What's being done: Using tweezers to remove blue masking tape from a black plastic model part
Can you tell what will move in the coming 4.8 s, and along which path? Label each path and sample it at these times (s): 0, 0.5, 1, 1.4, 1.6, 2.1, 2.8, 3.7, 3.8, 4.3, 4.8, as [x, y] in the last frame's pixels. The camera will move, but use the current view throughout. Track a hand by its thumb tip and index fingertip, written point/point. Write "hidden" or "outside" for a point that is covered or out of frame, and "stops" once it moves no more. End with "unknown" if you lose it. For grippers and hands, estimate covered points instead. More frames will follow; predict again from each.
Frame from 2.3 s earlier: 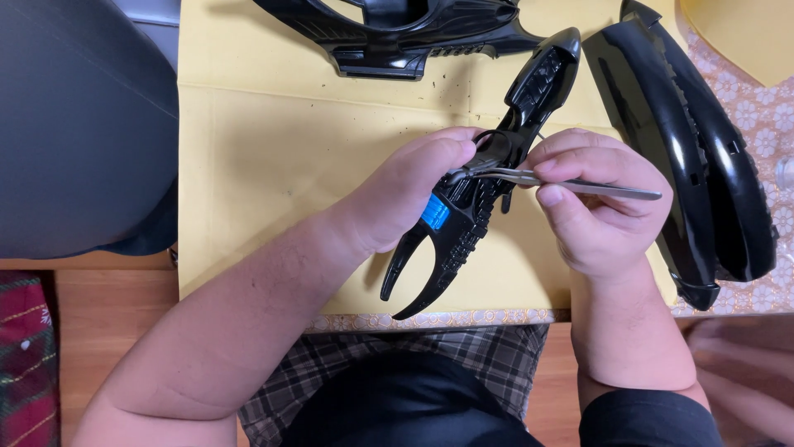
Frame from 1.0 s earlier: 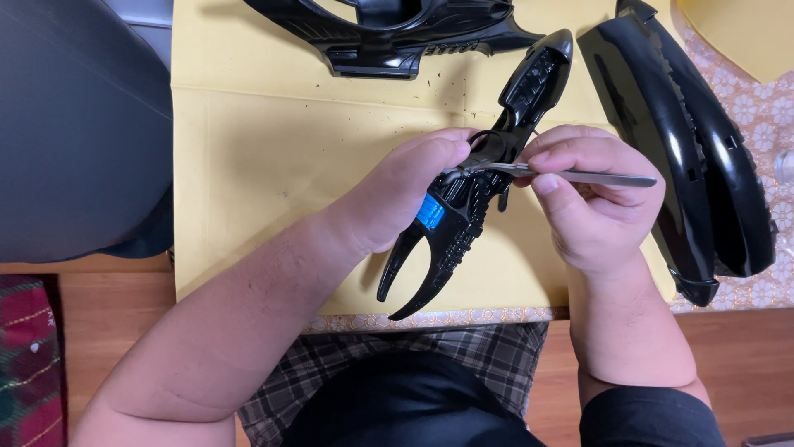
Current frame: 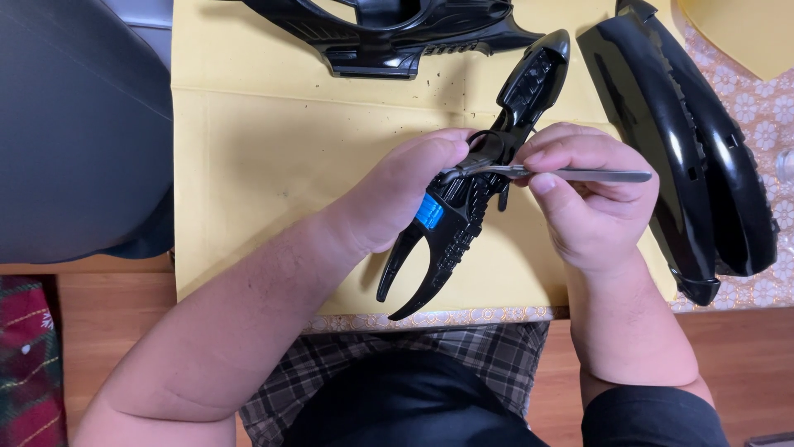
left hand: [468, 144]/[500, 168] [466, 145]/[506, 162] [467, 145]/[510, 161] [464, 144]/[499, 166] [466, 145]/[498, 169] [467, 148]/[513, 162] [473, 147]/[522, 172] [469, 146]/[512, 164] [469, 147]/[510, 166] stops
right hand: [529, 174]/[531, 165] [530, 168]/[533, 159] [531, 169]/[531, 161] [528, 166]/[531, 160] [530, 166]/[531, 159] [535, 168]/[537, 162] [559, 187]/[556, 168] [536, 187]/[547, 177] stops

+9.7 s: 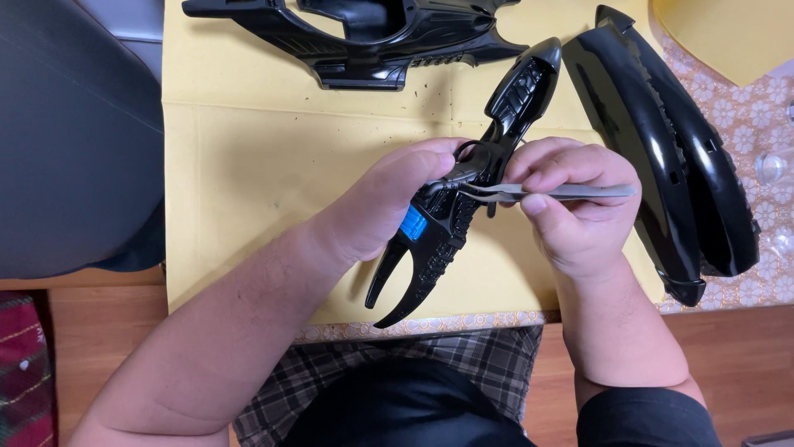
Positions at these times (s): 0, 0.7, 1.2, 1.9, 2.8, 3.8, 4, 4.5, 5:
black forked model part with blue tape: [464, 195] [465, 195] [464, 195] [464, 195] [469, 156] [462, 155] [461, 155] [456, 172] [455, 179]
silver curved-tip tweezers: [547, 191] [549, 190] [546, 191] [544, 193] [585, 175] [584, 179] [590, 172] [546, 198] [537, 192]
left hand: [455, 160]/[495, 174] [454, 160]/[494, 179] [453, 157]/[491, 177] [453, 159]/[490, 175] [455, 157]/[483, 128] [458, 175]/[473, 122] [438, 120]/[475, 133] [448, 133]/[483, 131] [446, 127]/[470, 153]
right hand: [523, 197]/[533, 187] [524, 195]/[534, 186] [523, 196]/[531, 186] [519, 196]/[528, 190] [574, 190]/[576, 163] [574, 192]/[570, 165] [586, 186]/[575, 163] [531, 205]/[529, 189] [520, 197]/[518, 186]

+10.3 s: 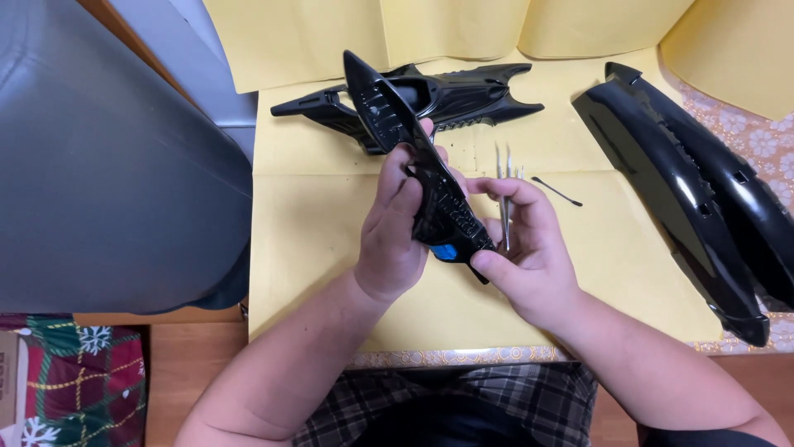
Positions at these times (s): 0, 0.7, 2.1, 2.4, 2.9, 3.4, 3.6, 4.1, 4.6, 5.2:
black forked model part with blue tape: [434, 189] [471, 165] [464, 172] stops
silver curved-tip tweezers: [505, 201] [545, 177] [535, 180] [537, 179] [535, 180] stops
left hand: [412, 180]/[428, 129] [450, 193]/[457, 139] [446, 190]/[459, 160] [447, 190]/[460, 162] [439, 198]/[457, 163] [444, 191]/[457, 158] stops
right hand: [476, 257]/[493, 192] [474, 237]/[537, 161] [469, 237]/[528, 165] [469, 237]/[529, 165] [469, 236]/[527, 166] stops

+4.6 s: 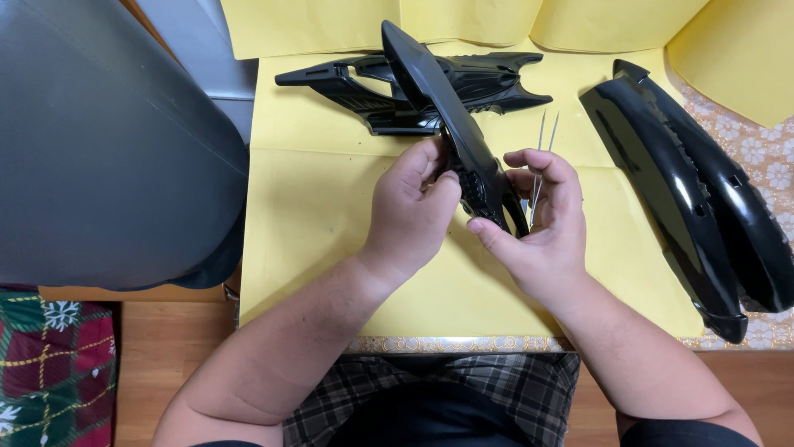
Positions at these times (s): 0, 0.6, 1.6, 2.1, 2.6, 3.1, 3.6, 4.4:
black forked model part with blue tape: [470, 156] [473, 154] [476, 152] [481, 151] [476, 152] [489, 151] [481, 152] [476, 152]
left hand: [452, 176]/[466, 140] [454, 175]/[467, 138] [454, 173]/[465, 140] [462, 166]/[452, 152] [445, 154]/[444, 157] [440, 159]/[451, 154] [439, 159]/[451, 151] [451, 167]/[449, 153]
right hand: [470, 223]/[532, 155] [473, 221]/[534, 154] [479, 218]/[535, 153] [480, 212]/[533, 150] [480, 211]/[534, 152] [499, 204]/[538, 145] [482, 214]/[539, 152] [479, 217]/[534, 154]

